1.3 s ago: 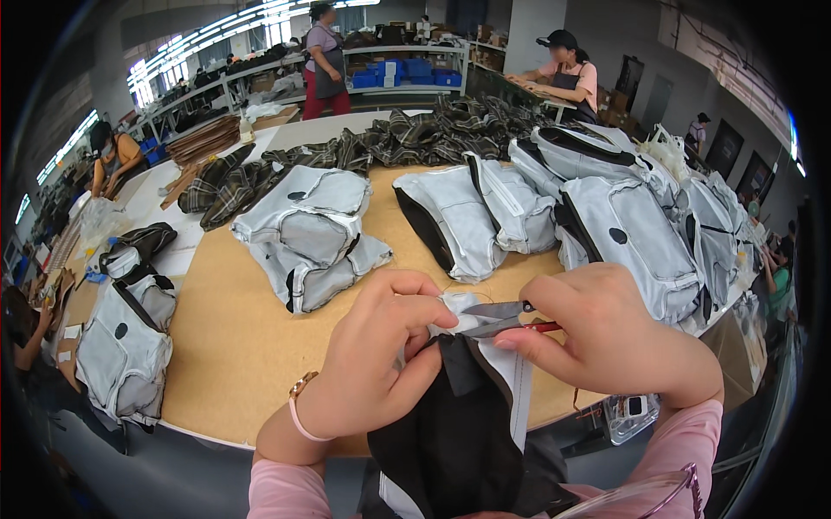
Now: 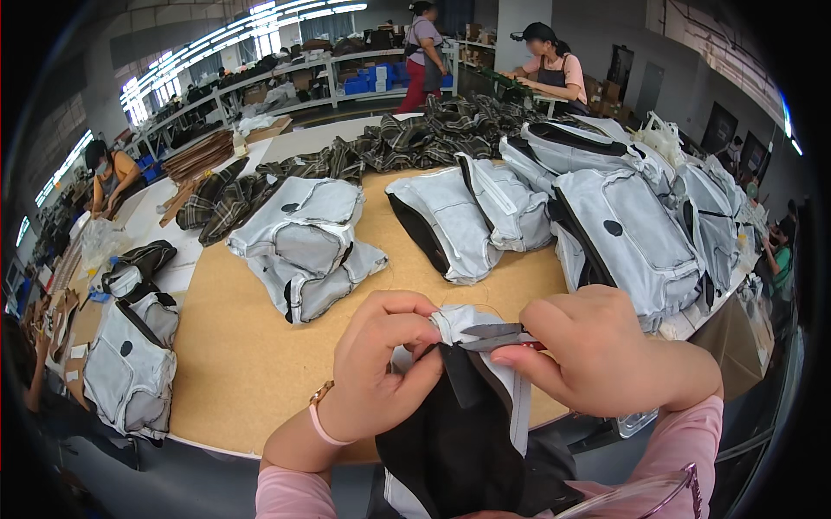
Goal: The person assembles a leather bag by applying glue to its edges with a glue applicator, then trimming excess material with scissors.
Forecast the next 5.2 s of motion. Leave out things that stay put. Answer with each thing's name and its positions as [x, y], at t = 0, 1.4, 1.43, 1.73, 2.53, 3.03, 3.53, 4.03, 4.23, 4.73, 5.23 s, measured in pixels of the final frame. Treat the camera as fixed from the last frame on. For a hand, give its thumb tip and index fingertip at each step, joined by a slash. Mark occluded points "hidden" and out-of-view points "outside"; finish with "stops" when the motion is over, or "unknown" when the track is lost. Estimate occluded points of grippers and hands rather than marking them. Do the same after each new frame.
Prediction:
inside-out gray and black leather bag: [457, 426] [465, 416] [465, 417] [463, 407] [479, 403] [476, 394] [468, 401] [464, 409] [462, 413] [474, 410] [450, 410]
red-handled thread snips: [509, 336] [547, 294] [542, 296] [551, 326] hidden hidden hidden hidden hidden hidden [548, 344]
left hand: [435, 349]/[434, 331] [447, 343]/[447, 323] [447, 340]/[446, 320] [448, 332]/[439, 291] [461, 342]/[452, 335] [437, 321]/[435, 315] [419, 284]/[422, 287] [428, 339]/[446, 290] [433, 321]/[445, 291] [445, 321]/[458, 304] [438, 314]/[446, 299]
right hand: [498, 367]/[543, 344] [526, 333]/[556, 325] [530, 328]/[557, 324] [548, 341]/[551, 328] [516, 322]/[492, 277] [516, 322]/[481, 320] [476, 330]/[464, 270] [458, 377]/[455, 284] [459, 365]/[458, 286] [484, 302]/[482, 286] [466, 390]/[477, 336]

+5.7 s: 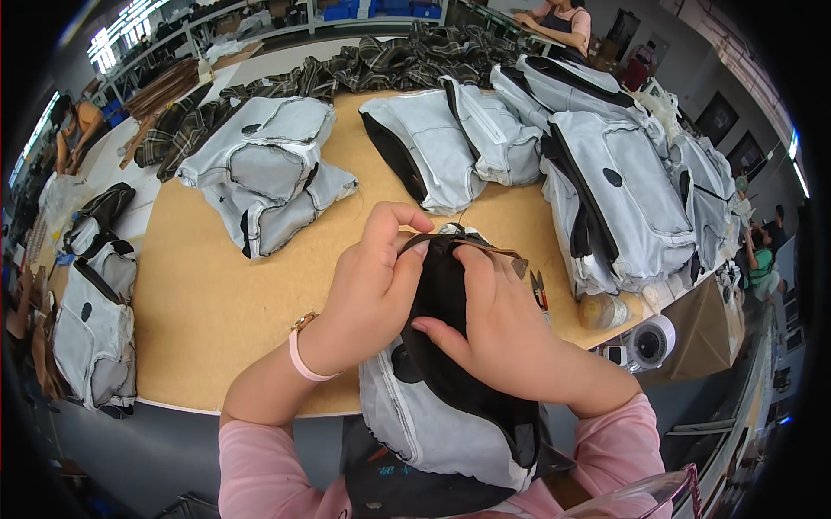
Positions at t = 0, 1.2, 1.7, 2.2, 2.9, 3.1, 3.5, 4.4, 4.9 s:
inside-out gray and black leather bag: [435, 376] [446, 392] [431, 398] [432, 411] [428, 380] [429, 387] [457, 401] [468, 395] [465, 399]
left hand: [413, 248]/[419, 225] [422, 294]/[450, 274] [427, 279]/[437, 259] [454, 336]/[477, 277] [382, 296]/[379, 282] [425, 293]/[406, 281] [455, 307]/[448, 303] [469, 312]/[464, 331] [479, 325]/[472, 341]
right hand: [429, 326]/[465, 247] [465, 332]/[442, 305] [520, 358]/[504, 346] [448, 372]/[427, 337] [484, 316]/[489, 267] [488, 307]/[466, 259] [525, 332]/[493, 338] [536, 325]/[524, 351] [514, 371]/[494, 335]

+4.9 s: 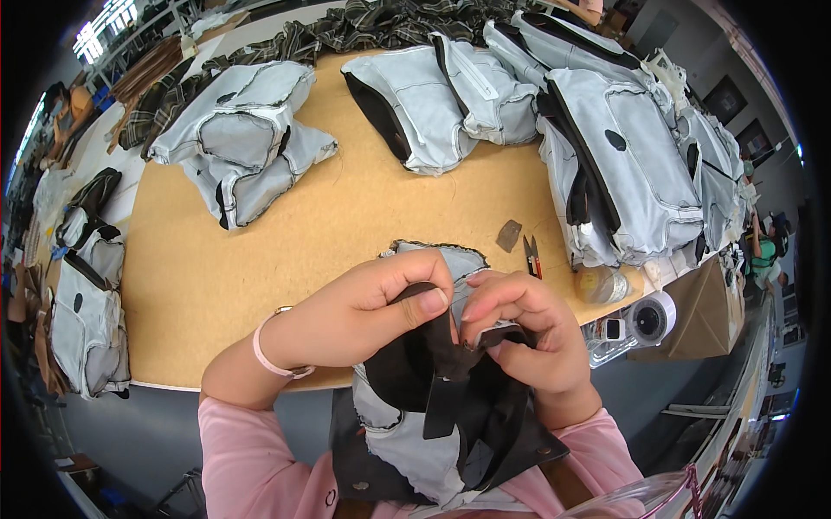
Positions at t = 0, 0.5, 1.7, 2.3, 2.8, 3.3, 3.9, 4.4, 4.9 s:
inside-out gray and black leather bag: [435, 383] [442, 379] [438, 380] [444, 345] [452, 346] [457, 359] [445, 373] [448, 363] [457, 360]
left hand: [450, 301]/[445, 317] [456, 341]/[453, 329] [447, 369]/[445, 326] [439, 372]/[431, 379] [437, 376]/[438, 380] [437, 370]/[446, 367] [447, 382]/[444, 357] [456, 382]/[453, 351] [421, 340]/[436, 344]
right hand: [495, 350]/[470, 311] [493, 339]/[474, 307] [466, 355]/[469, 320] [484, 375]/[476, 359] [487, 377]/[485, 361] [481, 378]/[472, 365] [479, 392]/[473, 368] [493, 373]/[480, 361] [506, 366]/[505, 326]

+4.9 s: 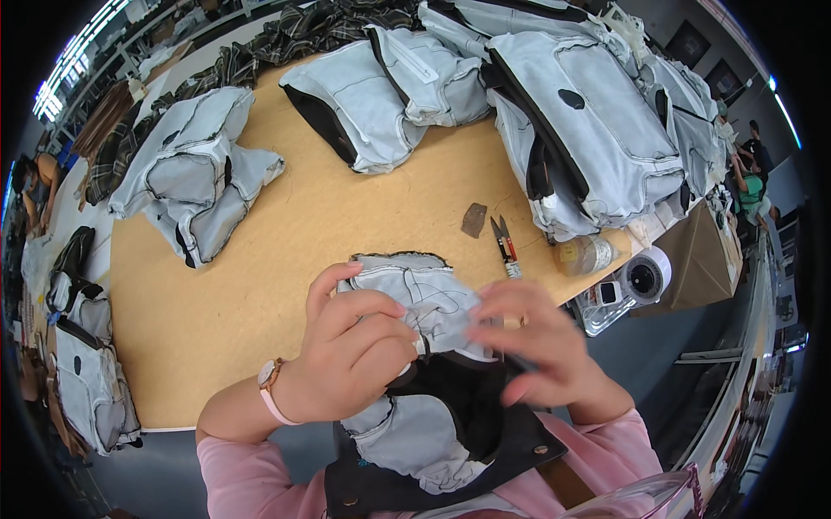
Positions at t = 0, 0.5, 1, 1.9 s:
inside-out gray and black leather bag: [431, 366] [427, 370] [423, 386] [426, 380]
red-handled thread snips: [505, 247] [520, 247] [470, 363] [483, 366]
left hand: [392, 350]/[404, 354] [411, 345]/[417, 344] [423, 352]/[420, 355] [421, 356]/[422, 354]
right hand: [484, 367]/[475, 325] [531, 267]/[534, 255] [479, 386]/[483, 355] [484, 384]/[499, 352]

